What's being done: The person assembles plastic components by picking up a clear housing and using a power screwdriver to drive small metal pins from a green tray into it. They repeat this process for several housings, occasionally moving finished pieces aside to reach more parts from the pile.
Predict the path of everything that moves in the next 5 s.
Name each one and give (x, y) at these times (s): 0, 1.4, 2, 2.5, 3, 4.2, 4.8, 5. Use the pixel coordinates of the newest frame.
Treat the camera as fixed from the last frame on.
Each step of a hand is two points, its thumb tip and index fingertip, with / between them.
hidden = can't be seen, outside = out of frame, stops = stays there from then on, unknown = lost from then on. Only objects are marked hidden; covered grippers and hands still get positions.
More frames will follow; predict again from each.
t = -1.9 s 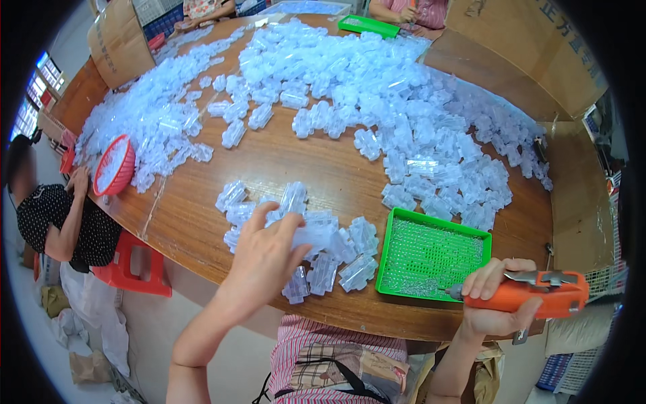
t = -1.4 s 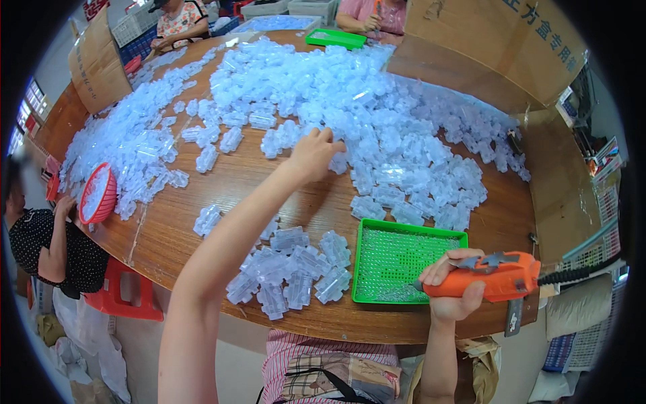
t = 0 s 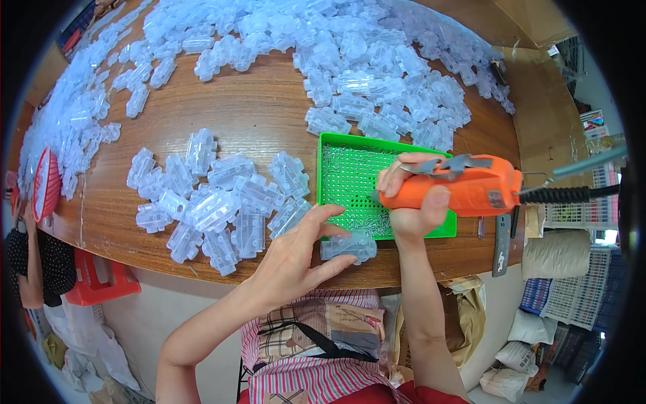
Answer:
orange power screwdriver: (451, 187) (510, 229) (461, 175) (449, 170) (489, 259) (482, 210) (453, 179) (452, 182)
clear plastic housing: (348, 247) (208, 150) hidden hidden hidden hidden hidden hidden
clear plastic housing: (328, 122) (328, 122) (317, 113) (336, 248) (337, 248) (365, 271) (348, 255) (348, 261)
left hand: (347, 260)/(337, 208) (215, 174)/(214, 153) (308, 136)/(317, 98) (327, 249)/(333, 230) (342, 268)/(337, 231) (364, 290)/(370, 239) (351, 275)/(352, 223) (352, 279)/(341, 214)
right hand: (446, 193)/(405, 151) (533, 252)/(484, 182) (461, 181)/(409, 143) (447, 176)/(399, 146) (521, 306)/(470, 209) (513, 235)/(433, 162) (452, 189)/(399, 154) (452, 190)/(399, 156)

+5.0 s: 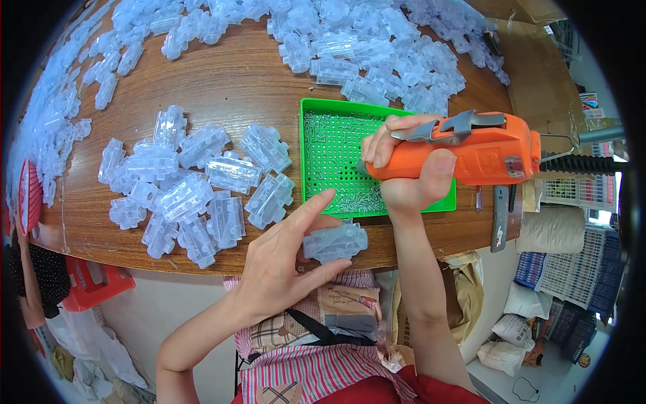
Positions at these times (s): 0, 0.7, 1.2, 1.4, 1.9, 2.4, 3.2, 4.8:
orange power screwdriver: (452, 149) (465, 299) (433, 321) (504, 251) (495, 137) (457, 123) (447, 130) (520, 196)
clear plastic housing: (335, 242) (329, 230) (332, 230) (322, 224) (261, 182) (214, 149) (214, 149) hidden
clear plastic housing: hidden hidden hidden hidden hidden (292, 66) (340, 227) (211, 149)
left hand: (341, 262)/(324, 189) (337, 247)/(320, 185) (339, 244)/(326, 191) (323, 236)/(311, 185) (268, 88)/(261, 72) (269, 71)/(296, 47) (325, 249)/(340, 206) (199, 144)/(196, 103)
right hand: (453, 159)/(388, 120) (427, 315)/(409, 256) (408, 373)/(361, 251) (535, 300)/(454, 174) (467, 126)/(449, 96) (454, 124)/(398, 100) (463, 144)/(394, 105) (539, 221)/(471, 149)

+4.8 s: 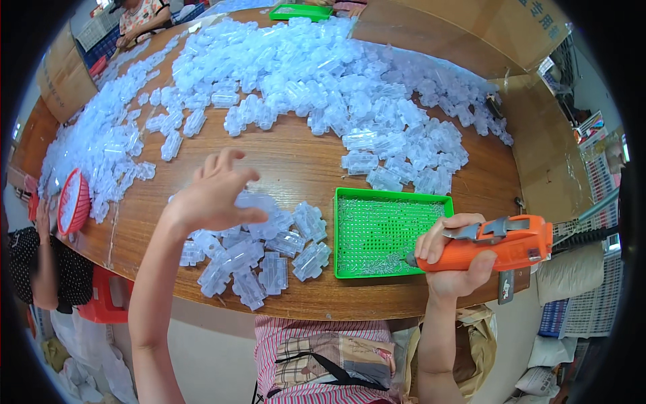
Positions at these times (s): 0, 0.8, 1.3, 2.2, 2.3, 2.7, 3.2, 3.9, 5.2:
orange power screwdriver: (485, 245) (447, 217) (443, 215) (439, 304) (437, 306) (431, 313) (456, 292) (488, 265) (450, 218)
clear plastic housing: hidden (349, 265) (349, 272) (360, 284) (360, 284) (359, 283) (355, 282) (262, 194) (262, 194)
clear plastic housing: hidden (260, 147) (260, 147) (260, 147) (260, 147) (260, 147) (260, 147) (260, 159) (260, 174)
clear plastic housing: hidden hidden hidden hidden hidden hidden (353, 148) (353, 148) (333, 285)
left hand: (258, 212)/(256, 180) (340, 268)/(341, 246) (349, 288)/(343, 259) (353, 303)/(354, 272) (352, 303)/(353, 273) (349, 303)/(354, 273) (348, 300)/(350, 268) (274, 156)/(269, 150) (335, 308)/(338, 249)
right hand: (498, 259)/(449, 218) (443, 222)/(406, 198) (440, 223)/(405, 201) (442, 335)/(404, 279) (451, 347)/(402, 281) (424, 363)/(387, 287) (477, 323)/(422, 258) (496, 283)/(457, 234) (441, 223)/(409, 199)

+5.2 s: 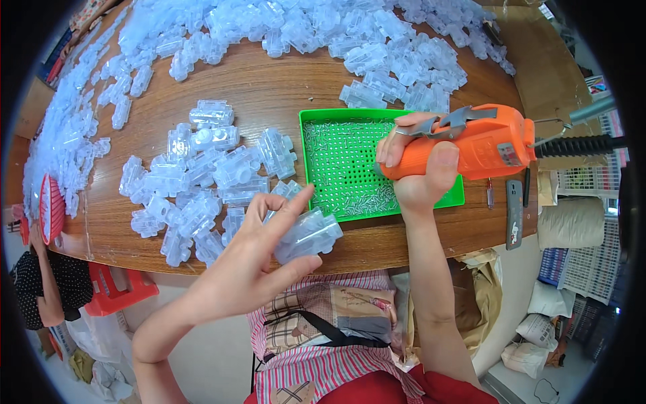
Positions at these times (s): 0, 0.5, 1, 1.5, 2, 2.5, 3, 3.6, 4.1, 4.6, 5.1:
orange power screwdriver: (458, 143) (454, 147) (462, 300) (427, 315) (526, 204) (507, 180) (455, 138) (445, 138) (473, 283) (429, 310) (526, 194)
clear plastic housing: (307, 237) (341, 230) (345, 230) (342, 228) (203, 165) (204, 160) (205, 154) stops
clear plastic housing: hidden hidden hidden hidden hidden (307, 42) (331, 221) (329, 227) (331, 228) (330, 226) (241, 157)
left hand: (314, 266)/(310, 188) (338, 250)/(334, 219) (344, 248)/(338, 217) (348, 245)/(340, 216) (202, 180)/(191, 154) (290, 59)/(309, 43) (331, 233)/(332, 197) (336, 254)/(322, 214) (341, 248)/(328, 217) (338, 242)/(329, 212) (247, 170)/(230, 130)
right hand: (448, 148)/(400, 118) (452, 153)/(399, 119) (384, 295)/(401, 253) (411, 377)/(364, 256) (559, 230)/(494, 146) (522, 203)/(455, 138) (458, 154)/(393, 114) (449, 153)/(388, 116) (487, 369)/(411, 250) (414, 376)/(355, 254) (561, 231)/(487, 138)

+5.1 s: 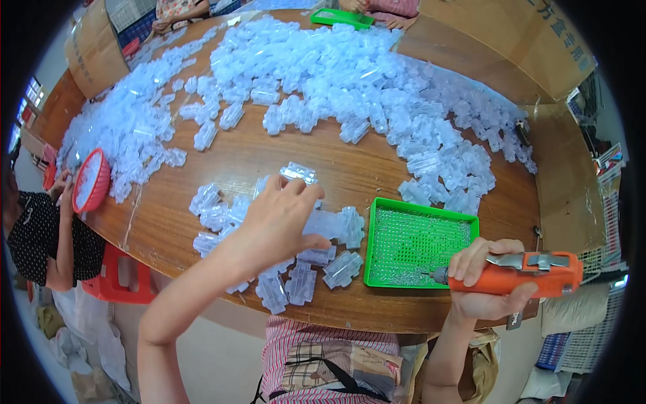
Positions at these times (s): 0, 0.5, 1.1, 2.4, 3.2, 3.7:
orange power screwdriver: (515, 275) (495, 241) (473, 225) (511, 296) (517, 298) (512, 295)
clear plastic housing: (325, 224) (343, 218) stops
clear plastic housing: hidden (348, 129) (385, 294) hidden hidden (390, 289)
left hand: (320, 234)/(315, 198) (342, 134)/(351, 131) (382, 309)/(398, 279) (375, 291)/(391, 268) (396, 302)/(409, 260) (388, 312)/(410, 244)
right hand: (536, 296)/(496, 241) (502, 252)/(463, 216) (473, 232)/(437, 208) (545, 333)/(512, 260) (542, 331)/(515, 262) (538, 332)/(504, 264)

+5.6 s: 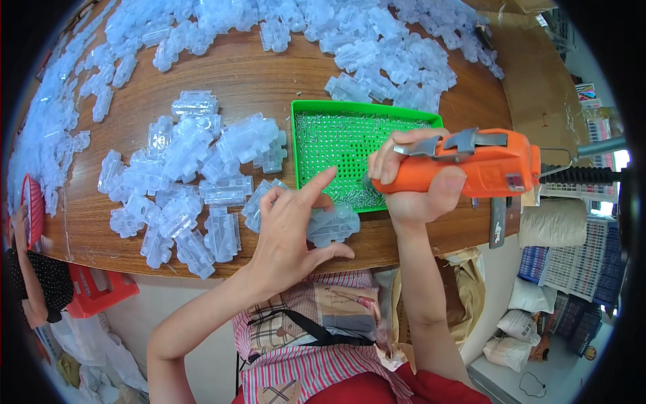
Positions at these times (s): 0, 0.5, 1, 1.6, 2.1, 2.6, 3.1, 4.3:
orange power screwdriver: (456, 165) (448, 167) (462, 286) (442, 260) (490, 104) stops
clear plastic housing: (332, 224) (330, 224) (331, 229) (332, 224) (299, 256) (297, 248) (295, 246) (318, 241)
left hand: (347, 256)/(332, 172) (346, 249)/(325, 178) (347, 246)/(328, 181) (351, 244)/(338, 190) (310, 267)/(303, 238) (312, 258)/(300, 231) (309, 256)/(298, 228) (319, 250)/(293, 217)
right hand: (472, 181)/(398, 135) (464, 185)/(395, 138) (413, 282)/(397, 230) (455, 293)/(366, 165) (550, 232)/(546, 135) unknown

